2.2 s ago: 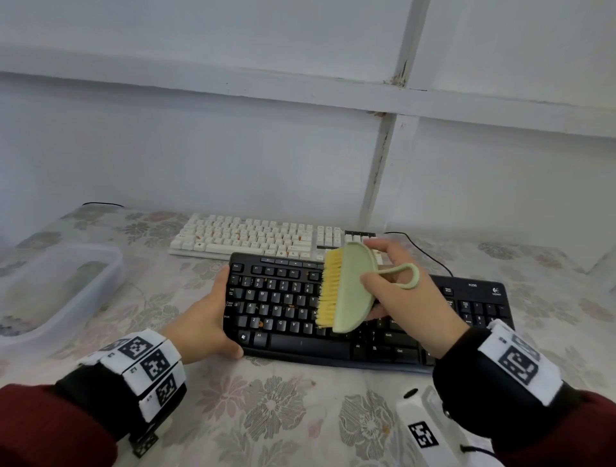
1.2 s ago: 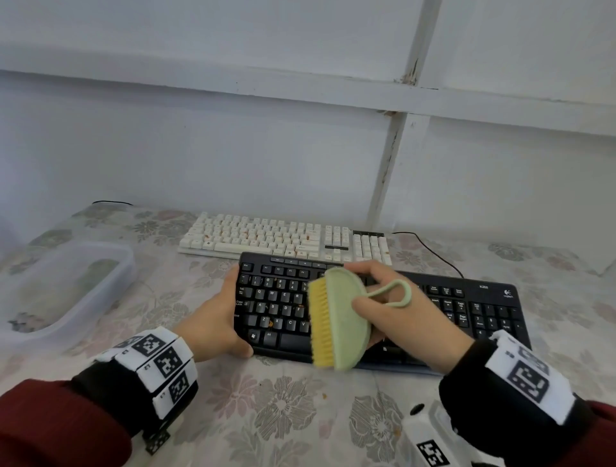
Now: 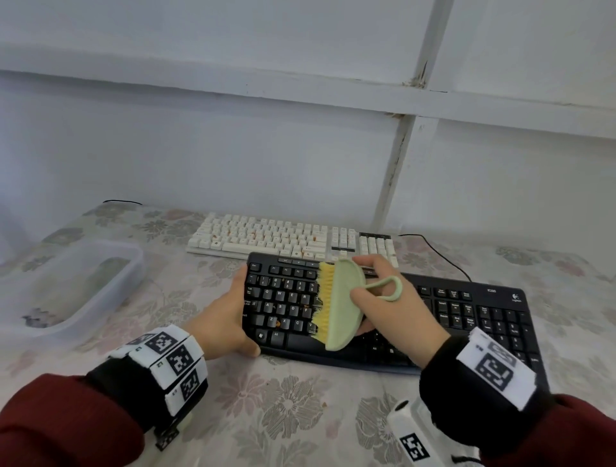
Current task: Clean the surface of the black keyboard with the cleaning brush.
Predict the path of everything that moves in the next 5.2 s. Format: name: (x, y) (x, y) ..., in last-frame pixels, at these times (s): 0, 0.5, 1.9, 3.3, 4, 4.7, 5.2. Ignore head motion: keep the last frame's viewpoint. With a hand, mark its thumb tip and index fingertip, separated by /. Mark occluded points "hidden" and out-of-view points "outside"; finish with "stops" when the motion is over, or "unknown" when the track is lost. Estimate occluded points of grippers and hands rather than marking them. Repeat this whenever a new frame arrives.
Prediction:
pale green cleaning brush with yellow bristles: (341, 302) (337, 293) (313, 298) (293, 294) (278, 303) (264, 337) (270, 273)
left hand: (261, 351)/(259, 259) (260, 351)/(263, 261) (259, 350)/(260, 261) (253, 347)/(257, 259) stops
right hand: (352, 292)/(343, 262) (346, 282)/(339, 247) (321, 286)/(315, 254) (302, 281)/(296, 249) (286, 288)/(279, 260) (271, 321)/(253, 290) (280, 258)/(277, 230)

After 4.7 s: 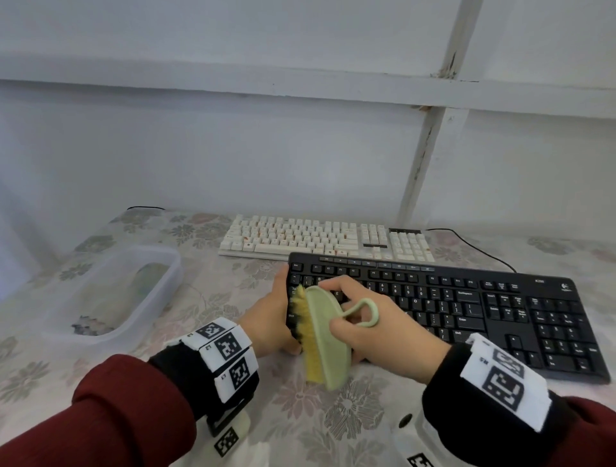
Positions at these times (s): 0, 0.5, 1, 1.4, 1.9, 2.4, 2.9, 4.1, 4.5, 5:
pale green cleaning brush with yellow bristles: (325, 336) (324, 271) (344, 278) (346, 250) (328, 254) (387, 252) (417, 264) (347, 263) (386, 267) (419, 270)
right hand: (330, 320)/(310, 290) (334, 255)/(328, 228) (348, 257)/(346, 246) (356, 247)/(363, 248) (331, 228)/(340, 248) (396, 228)/(399, 243) (432, 244)/(432, 255) (351, 244)/(352, 260) (393, 249)/(395, 265) (437, 259)/(439, 270)

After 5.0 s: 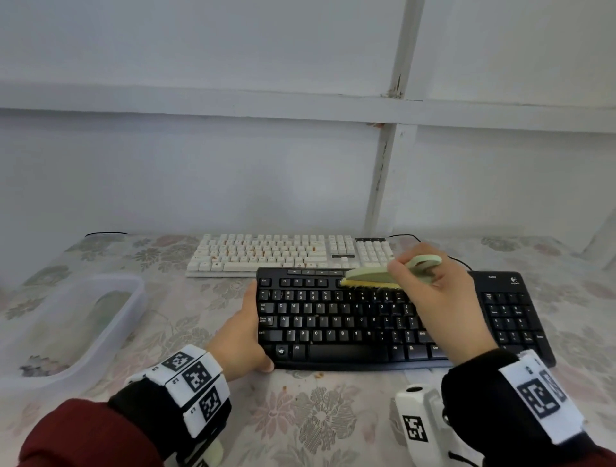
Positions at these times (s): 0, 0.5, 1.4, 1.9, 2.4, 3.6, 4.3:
pale green cleaning brush with yellow bristles: (377, 276) (413, 276) (492, 282) (304, 285) (302, 293) (415, 289) (485, 283)
right hand: (393, 265)/(395, 275) (431, 261)/(433, 269) (515, 269)/(517, 275) (308, 276)/(310, 284) (308, 279)/(308, 288) (434, 279)/(434, 282) (508, 272)/(514, 272)

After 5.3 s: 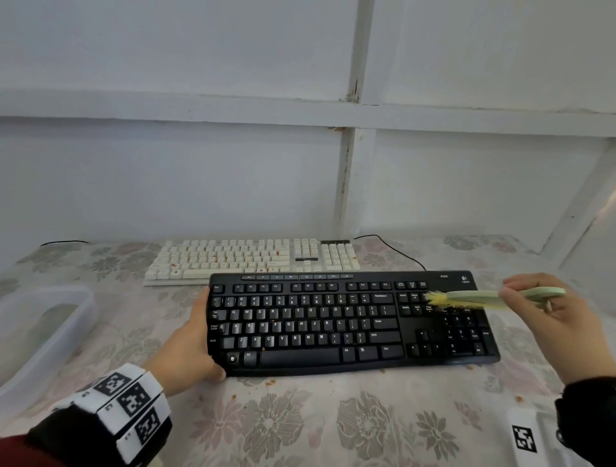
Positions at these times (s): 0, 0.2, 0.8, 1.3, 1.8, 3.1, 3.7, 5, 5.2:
pale green cleaning brush with yellow bristles: (472, 299) (482, 297) (270, 297) (258, 303) (288, 310) (442, 303) (455, 310) (313, 315) (232, 332)
right hand: (502, 289)/(505, 290) (509, 289)/(514, 291) (271, 292)/(274, 292) (261, 294)/(261, 297) (301, 300)/(298, 312) (462, 293)/(463, 296) (479, 306)/(480, 307) (325, 310)/(323, 316) (238, 327)/(237, 327)

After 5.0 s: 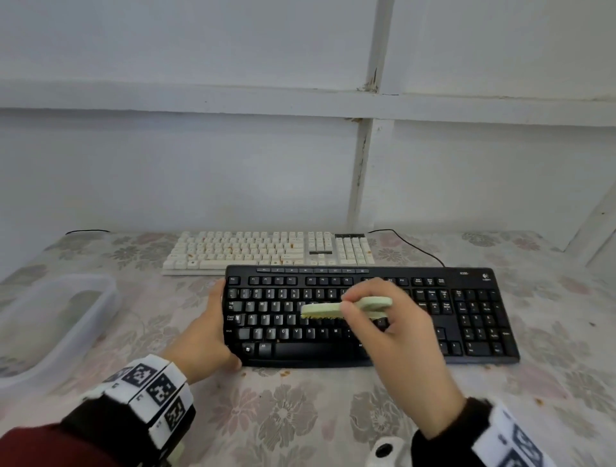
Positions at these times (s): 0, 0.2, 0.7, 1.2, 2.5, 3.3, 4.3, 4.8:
pale green cleaning brush with yellow bristles: (329, 310) (250, 324) (249, 320) (270, 323) (372, 322) (422, 323) (518, 322) (513, 302)
right hand: (341, 306)/(340, 312) (255, 320)/(255, 320) (257, 311)/(253, 315) (282, 315)/(277, 318) (390, 315)/(389, 324) (442, 314)/(440, 317) (545, 312)/(546, 311) (535, 298)/(532, 295)

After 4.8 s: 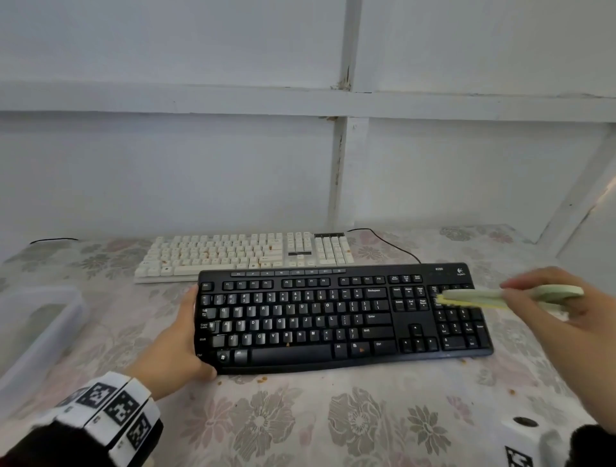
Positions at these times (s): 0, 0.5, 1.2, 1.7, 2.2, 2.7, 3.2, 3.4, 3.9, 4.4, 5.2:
pale green cleaning brush with yellow bristles: (481, 298) (204, 345) (275, 339) (330, 337) (351, 334) (360, 337) (381, 334) (400, 329) (454, 320) (484, 325) (224, 377)
left hand: (213, 372)/(211, 282) (222, 361)/(208, 279) (216, 372)/(207, 280) (214, 372)/(210, 279) (214, 373)/(210, 280) (213, 374)/(210, 280) (215, 374)/(211, 280) (215, 374)/(211, 280) (213, 374)/(212, 282) (212, 373)/(212, 284) (235, 369)/(218, 277)
right hand: (502, 293)/(499, 290) (205, 334)/(204, 335) (286, 322)/(283, 331) (342, 327)/(336, 330) (369, 328)/(363, 338) (374, 334)/(371, 330) (398, 326)/(394, 329) (413, 322)/(409, 324) (478, 311)/(478, 313) (508, 318)/(513, 315) (224, 395)/(221, 383)

